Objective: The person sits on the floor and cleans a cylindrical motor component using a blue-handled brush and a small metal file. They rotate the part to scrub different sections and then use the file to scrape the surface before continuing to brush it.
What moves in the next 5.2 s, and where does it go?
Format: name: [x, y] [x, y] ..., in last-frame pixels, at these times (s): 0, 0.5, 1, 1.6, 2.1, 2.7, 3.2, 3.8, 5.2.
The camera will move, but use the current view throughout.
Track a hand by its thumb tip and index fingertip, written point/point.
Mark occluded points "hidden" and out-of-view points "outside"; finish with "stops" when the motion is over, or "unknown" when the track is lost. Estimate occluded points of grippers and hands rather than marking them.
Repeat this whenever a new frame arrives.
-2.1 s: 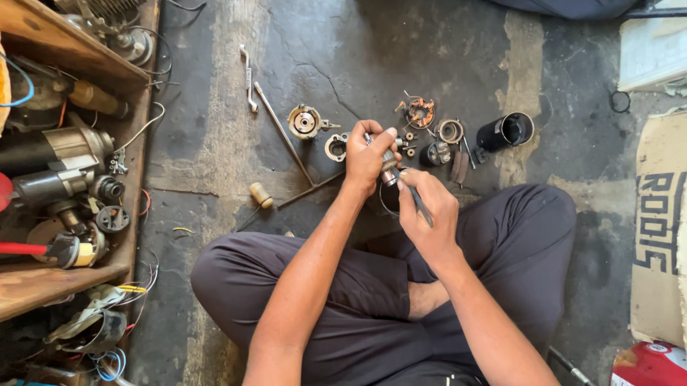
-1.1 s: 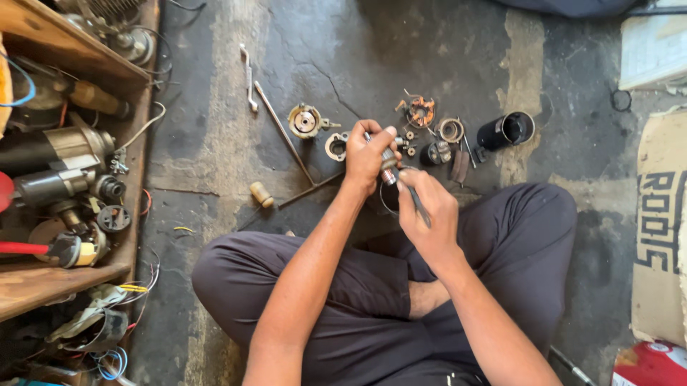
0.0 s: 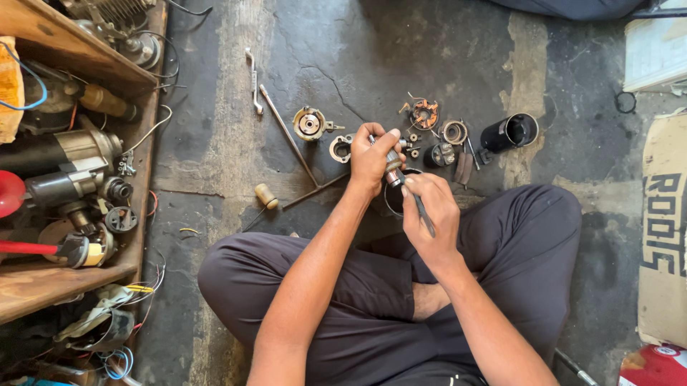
flat blue-grey metal file: [422, 210] [420, 200] [445, 202] [429, 202] [427, 200] [423, 198] [423, 202] [422, 200] [424, 207]
right hand: [408, 192]/[409, 186] [406, 187]/[407, 179] [424, 189]/[431, 182] [411, 189]/[417, 182] [410, 191]/[413, 185] [409, 186]/[409, 181] stops

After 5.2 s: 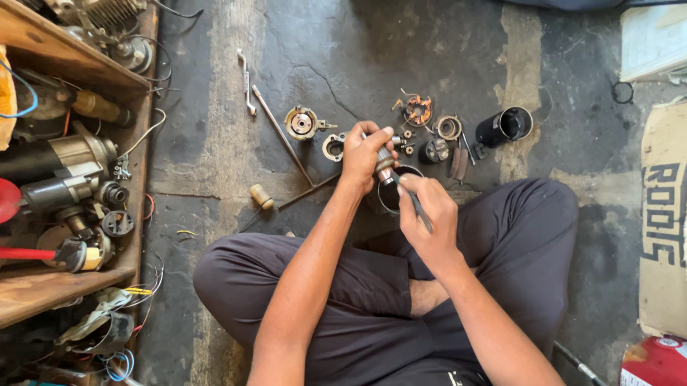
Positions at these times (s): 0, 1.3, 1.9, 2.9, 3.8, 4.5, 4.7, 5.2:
cylindrical motor armature: [383, 160] [383, 160] [383, 158] [381, 160] [420, 207] [383, 158] stops
flat blue-grey metal file: [416, 205] [419, 200] [416, 194] [416, 189] [469, 216] [435, 210] [429, 204] [423, 203]
left hand: [387, 129]/[376, 131] [388, 130]/[378, 133] [389, 130]/[379, 133] [385, 133]/[376, 136] [429, 164]/[405, 162] [391, 139]/[377, 119] [395, 139]/[382, 126] [396, 143]/[388, 129]
right hand: [401, 186]/[400, 177] [401, 186]/[401, 180] [399, 185]/[401, 178] [403, 187]/[405, 180] [441, 204]/[447, 191] [420, 199]/[418, 184] [414, 193]/[410, 177] [409, 191]/[408, 176]

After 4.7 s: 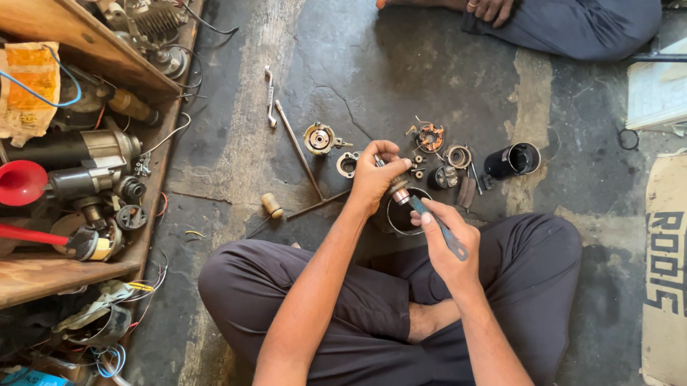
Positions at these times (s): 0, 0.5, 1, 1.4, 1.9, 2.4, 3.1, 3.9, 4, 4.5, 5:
flat blue-grey metal file: [439, 227] [433, 226] [431, 223] [425, 224] [426, 225] [425, 228] [423, 232] [422, 227] [422, 228] [425, 225] [422, 231]
right hand: [425, 215]/[422, 200] [420, 213]/[420, 198] [416, 206]/[412, 191] stops

